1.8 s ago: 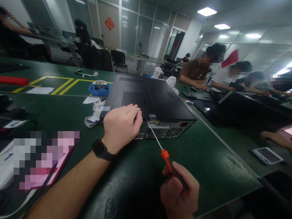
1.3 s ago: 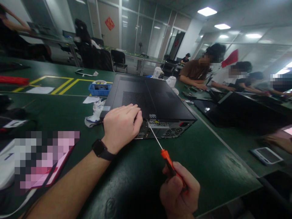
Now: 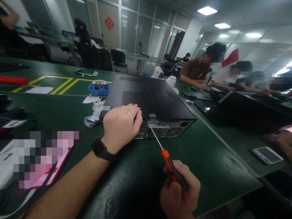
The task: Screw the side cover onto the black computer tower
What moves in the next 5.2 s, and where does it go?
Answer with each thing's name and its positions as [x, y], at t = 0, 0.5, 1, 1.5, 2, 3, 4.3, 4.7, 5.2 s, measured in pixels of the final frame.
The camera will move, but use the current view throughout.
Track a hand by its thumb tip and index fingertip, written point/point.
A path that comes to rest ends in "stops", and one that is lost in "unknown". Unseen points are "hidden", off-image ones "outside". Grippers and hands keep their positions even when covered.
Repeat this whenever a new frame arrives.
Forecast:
right hand: [173, 183]/[177, 166] [173, 181]/[178, 167] [172, 179]/[177, 168] [172, 180]/[176, 167] [172, 179]/[176, 166] [171, 178]/[177, 166] [173, 181]/[176, 166] stops

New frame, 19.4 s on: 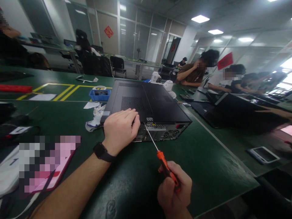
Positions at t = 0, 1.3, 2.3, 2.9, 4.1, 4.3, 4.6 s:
orange and black screwdriver: [161, 157] [161, 158] [160, 157] [160, 157] [157, 160] [157, 162] [157, 163]
right hand: [166, 178]/[170, 166] [166, 178]/[168, 166] [167, 178]/[165, 167] [166, 180]/[166, 167] [159, 185]/[164, 171] stops

